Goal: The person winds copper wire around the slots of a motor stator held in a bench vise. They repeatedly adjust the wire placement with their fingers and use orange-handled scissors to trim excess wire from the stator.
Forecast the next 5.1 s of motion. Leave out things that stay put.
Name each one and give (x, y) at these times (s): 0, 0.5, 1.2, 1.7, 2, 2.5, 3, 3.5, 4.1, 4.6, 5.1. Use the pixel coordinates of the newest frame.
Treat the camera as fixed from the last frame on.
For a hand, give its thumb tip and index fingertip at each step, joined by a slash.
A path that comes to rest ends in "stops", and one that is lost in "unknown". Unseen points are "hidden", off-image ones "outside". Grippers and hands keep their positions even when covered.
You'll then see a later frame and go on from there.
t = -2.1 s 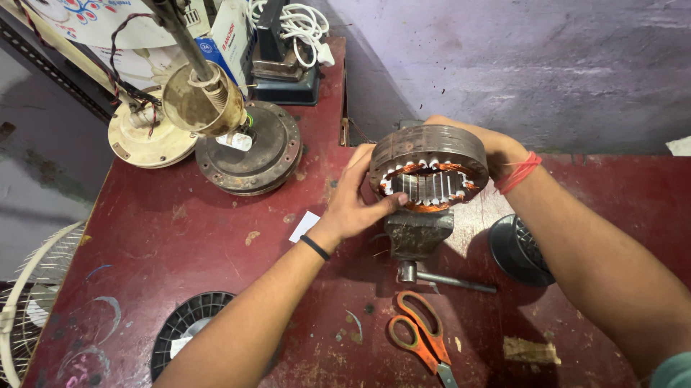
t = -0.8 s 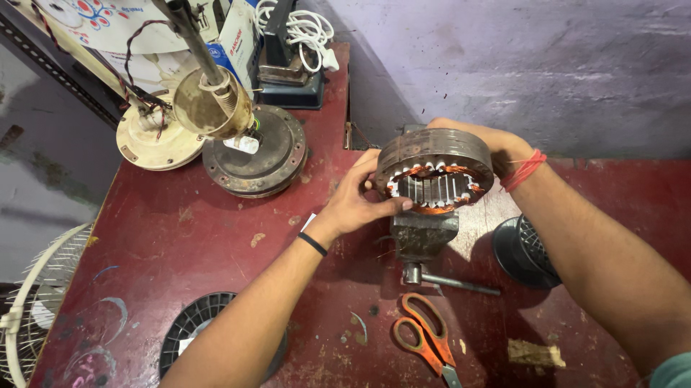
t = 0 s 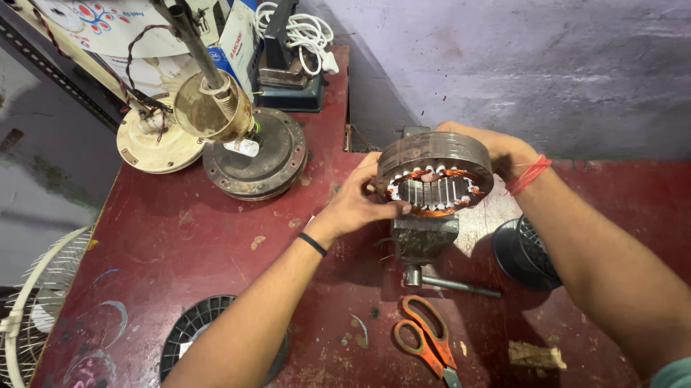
thin copper wire strand: hidden hidden hidden hidden hidden hidden hidden hidden (400, 234) (392, 300) (393, 242)
left hand: (406, 214)/(410, 175) (402, 213)/(409, 177) (404, 210)/(404, 176) (401, 210)/(406, 177) (403, 212)/(406, 173) (401, 208)/(402, 177) (401, 208)/(400, 168) (402, 210)/(405, 171) (401, 205)/(398, 165) (403, 208)/(406, 176) (402, 206)/(401, 166)
right hand: (433, 169)/(427, 172) (531, 147)/(456, 135) (420, 216)/(422, 179) (416, 215)/(418, 180) (415, 218)/(421, 183) (419, 223)/(421, 180) (417, 220)/(424, 186) (418, 214)/(429, 175) (403, 249)/(407, 257) (374, 364)/(376, 367) (398, 239)/(406, 255)

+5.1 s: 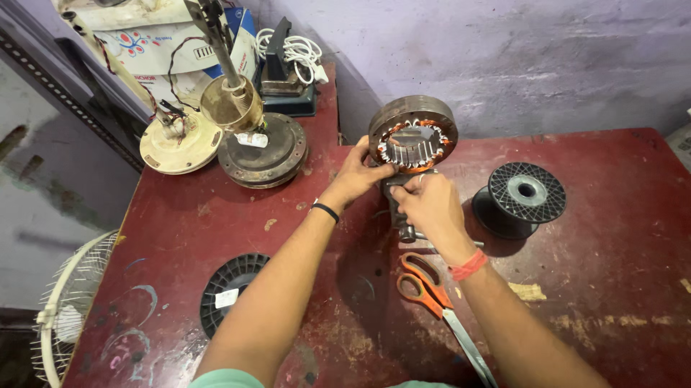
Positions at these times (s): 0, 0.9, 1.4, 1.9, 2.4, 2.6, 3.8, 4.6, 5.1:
thin copper wire strand: (390, 194) (403, 252) (410, 219) (398, 212) (391, 220) (391, 219) (401, 174) (392, 208) (377, 209)
left hand: (394, 170)/(390, 139) (369, 186)/(378, 161) (404, 207)/(407, 197) (396, 203)/(399, 194) (397, 206)/(399, 194) (399, 206)/(400, 194) (392, 181)/(390, 175) (366, 147)/(375, 107) (397, 164)/(397, 132)
right hand: (393, 190)/(401, 204) (390, 314)/(398, 321) (439, 268)/(434, 253) (565, 250)/(553, 229) (571, 268)/(558, 254) (517, 242)/(498, 231) (419, 154)/(416, 158) (408, 138)/(410, 135) (408, 157)/(416, 149)

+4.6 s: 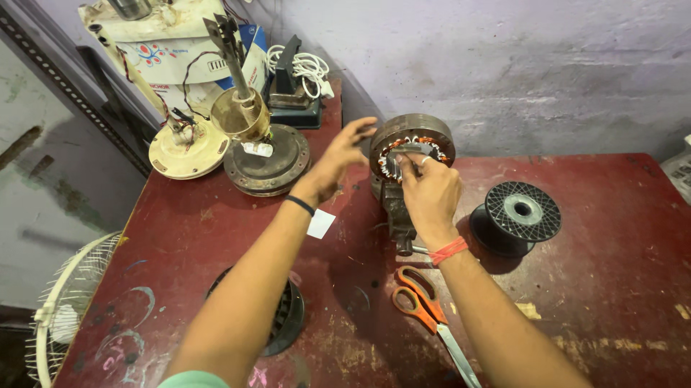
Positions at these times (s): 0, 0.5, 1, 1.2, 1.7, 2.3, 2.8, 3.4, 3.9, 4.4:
thin copper wire strand: (383, 221) (369, 221) (368, 222) (363, 223) (351, 231) (358, 223) (349, 231) (354, 230) stops
left hand: (361, 161)/(371, 125) (390, 179)/(391, 149) (382, 178)/(386, 150) (365, 173)/(386, 143) (362, 162)/(380, 156) (363, 165)/(379, 164) (372, 180)/(386, 160) (388, 184)/(389, 151) (391, 181)/(385, 156) (387, 184)/(385, 162)
right hand: (401, 155)/(403, 152) (401, 173)/(409, 165) (392, 186)/(394, 179) (395, 174)/(393, 161) (404, 170)/(400, 155) (379, 185)/(386, 175) (386, 185)/(387, 174) (402, 185)/(405, 179) (403, 186)/(406, 181) (406, 193)/(409, 186)

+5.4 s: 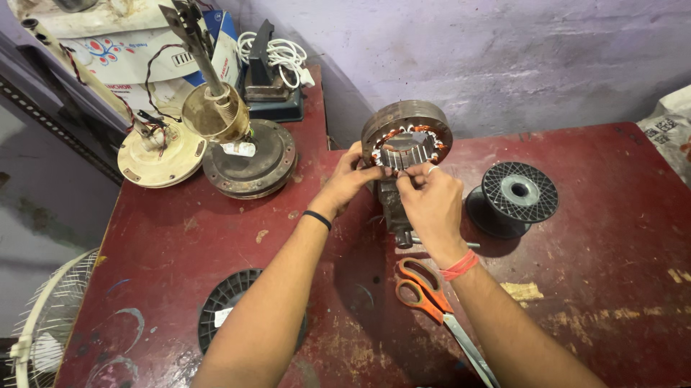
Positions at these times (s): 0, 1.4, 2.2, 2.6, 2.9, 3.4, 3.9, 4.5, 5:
thin copper wire strand: (373, 220) (374, 217) (379, 211) hidden hidden hidden hidden (390, 187) (388, 198)
left hand: (387, 174)/(388, 152) (386, 174)/(393, 152) (386, 172)/(389, 145) (391, 173)/(378, 141) (397, 171)/(374, 133) (390, 168)/(377, 133) (389, 175)/(379, 135) stops
right hand: (401, 173)/(408, 169) (406, 174)/(409, 178) (404, 188)/(407, 198) (471, 95)/(471, 103) (402, 121)/(401, 127) (416, 117)/(380, 129) (421, 116)/(384, 128) (432, 106)/(390, 111) (407, 123)/(397, 127)

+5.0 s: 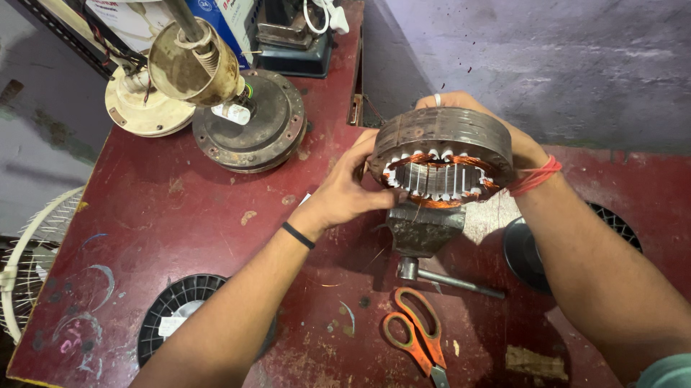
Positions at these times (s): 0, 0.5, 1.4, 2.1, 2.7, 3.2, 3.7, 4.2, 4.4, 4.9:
orange-handled scissors: (426, 351) (426, 351) (426, 351) (426, 351) (432, 360) (498, 356) (508, 146) (482, 138) (475, 134) (525, 211)
thin copper wire strand: (387, 232) (390, 227) (370, 252) (387, 238) (389, 241) (389, 241) hidden hidden hidden hidden
left hand: (397, 200)/(406, 142) (395, 199)/(407, 155) (397, 196)/(411, 163) (398, 202)/(408, 163) (399, 201)/(407, 162) (401, 207)/(412, 168) (401, 210)/(412, 167) (401, 213)/(411, 167) (399, 214)/(410, 169) (401, 207)/(411, 169)
right hand: (439, 139)/(425, 137) (429, 109)/(420, 112) (412, 221)/(417, 221) (431, 241)/(459, 239) outside outside (455, 202)/(455, 196) (427, 196)/(442, 191) (420, 193)/(436, 190) (458, 238)/(453, 226)

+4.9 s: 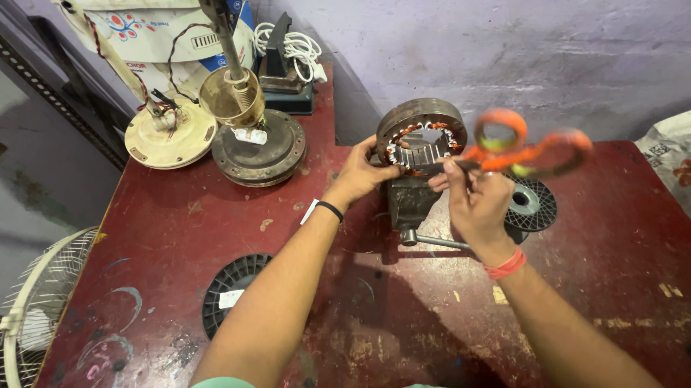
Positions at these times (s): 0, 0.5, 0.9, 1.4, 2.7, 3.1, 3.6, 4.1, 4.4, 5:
orange-handled scissors: (480, 162) (480, 217) (490, 218) (497, 188) (492, 190) (502, 206) (493, 198) (599, 148) (593, 102) (436, 88)
left hand: (403, 171)/(405, 145) (404, 170)/(405, 145) (404, 172)/(406, 146) (404, 175)/(407, 148) (388, 173)/(401, 146) (403, 172)/(406, 148) stops
right hand: (448, 164)/(442, 162) (450, 199)/(459, 194) (458, 205)/(465, 196) (460, 181)/(450, 176) (462, 183)/(450, 177) (467, 190)/(476, 185) (460, 191)/(468, 183) (577, 142)/(578, 139) (583, 94)/(574, 97) (426, 108)/(420, 111)

